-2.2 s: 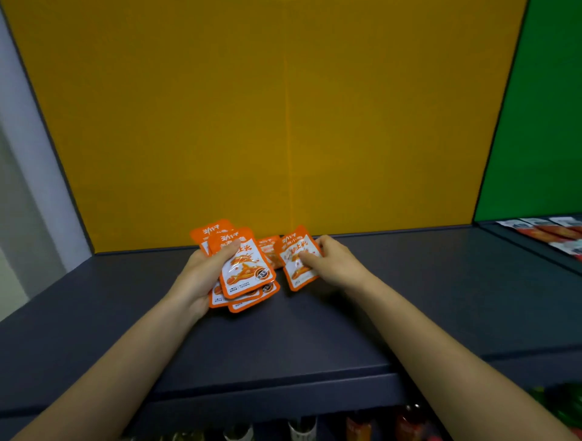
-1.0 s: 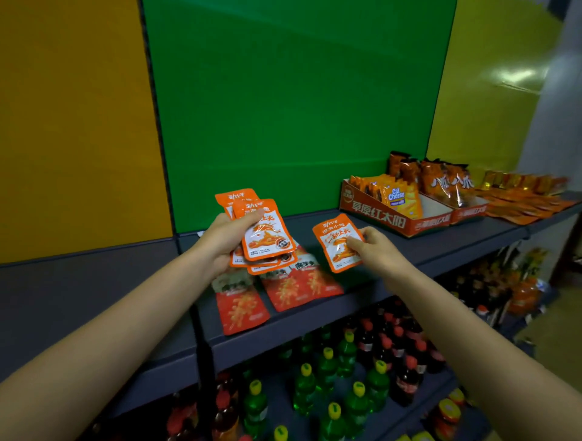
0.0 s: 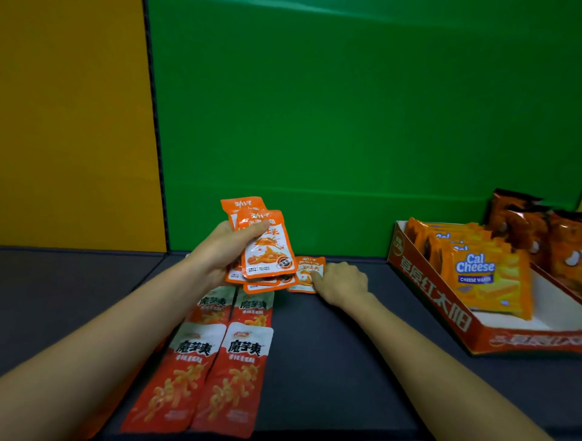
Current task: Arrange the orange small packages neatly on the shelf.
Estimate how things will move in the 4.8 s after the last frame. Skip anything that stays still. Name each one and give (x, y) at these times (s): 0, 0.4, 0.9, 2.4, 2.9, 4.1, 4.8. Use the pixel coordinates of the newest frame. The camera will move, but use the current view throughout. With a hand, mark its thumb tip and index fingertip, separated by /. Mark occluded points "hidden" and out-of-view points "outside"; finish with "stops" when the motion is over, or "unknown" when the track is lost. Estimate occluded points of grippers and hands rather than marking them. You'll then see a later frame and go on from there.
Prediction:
small orange snack packet: (307, 274) (320, 274) stops
small orange snack packet: (266, 244) (287, 251) (305, 246) hidden (345, 276) stops
small orange snack packet: hidden hidden hidden (307, 266) (381, 276) hidden (388, 283)
small orange snack packet: (242, 210) (264, 217) (272, 231) (279, 233) (283, 248) (353, 279) (356, 318)
small orange snack packet: (270, 284) (297, 288) (305, 291) (311, 300) (292, 284) (302, 300) (309, 319)
left hand: (272, 224)/(271, 232) (293, 231)/(291, 239) (284, 219)/(302, 236) (289, 239)/(303, 249) (283, 253)/(289, 256) (298, 268)/(294, 269) (308, 284)/(287, 282)
right hand: (313, 267)/(331, 271) (311, 223)/(309, 252) (296, 254)/(305, 253) (307, 257)/(316, 266) (386, 260)/(396, 261) (354, 263)/(364, 291) (356, 298)/(380, 314)

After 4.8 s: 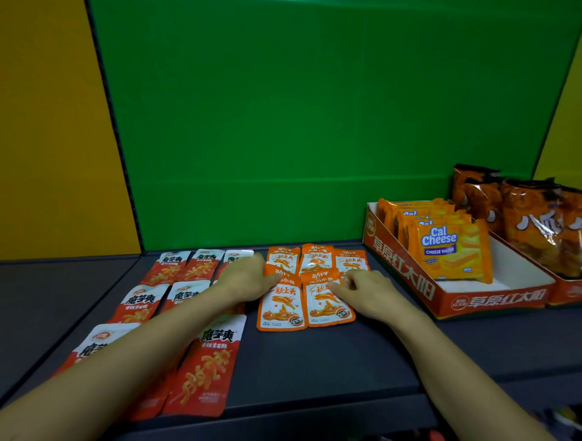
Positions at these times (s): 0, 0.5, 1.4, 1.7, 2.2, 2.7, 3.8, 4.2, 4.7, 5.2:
left hand: (281, 271)/(261, 271) (212, 246)/(202, 242) outside outside outside outside outside outside outside outside
right hand: (326, 279)/(350, 292) (254, 250)/(249, 242) outside outside outside outside outside outside outside (26, 412)/(85, 398)

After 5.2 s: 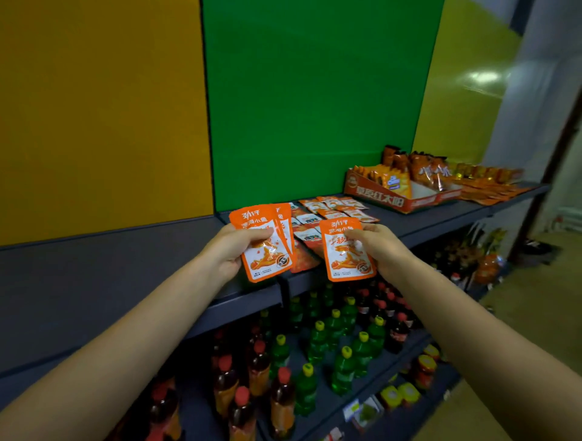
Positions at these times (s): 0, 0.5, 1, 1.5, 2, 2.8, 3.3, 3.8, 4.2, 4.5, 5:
small orange snack packet: (346, 249) (403, 224) (380, 205) (378, 213) (410, 201) stops
small orange snack packet: (261, 243) (332, 208) (332, 193) (344, 200) (360, 217) (346, 218) (368, 216) (396, 212) (399, 216) (397, 217) (392, 221)
small orange snack packet: (285, 225) (355, 198) (352, 183) (361, 187) (375, 205) (367, 228) (388, 229) stops
small orange snack packet: hidden hidden hidden hidden hidden hidden hidden (391, 211) (388, 215) (384, 219) (380, 224)
left hand: (274, 234)/(271, 230) (343, 200)/(343, 199) (341, 186)/(341, 184) (351, 191)/(352, 189) (369, 207)/(365, 205) (352, 207)/(352, 210) (374, 207)/(360, 210) (377, 210)/(383, 207) (376, 212)/(373, 212) (377, 215)/(363, 211) (371, 217)/(357, 216)
right hand: (342, 232)/(342, 234) (397, 210)/(395, 212) (376, 193)/(382, 187) (376, 202)/(374, 191) (370, 204)/(371, 213) (367, 216)/(376, 223) (382, 199)/(388, 218) (398, 199)/(404, 210) (404, 204)/(405, 214) (404, 205)/(404, 215) (401, 208)/(401, 213)

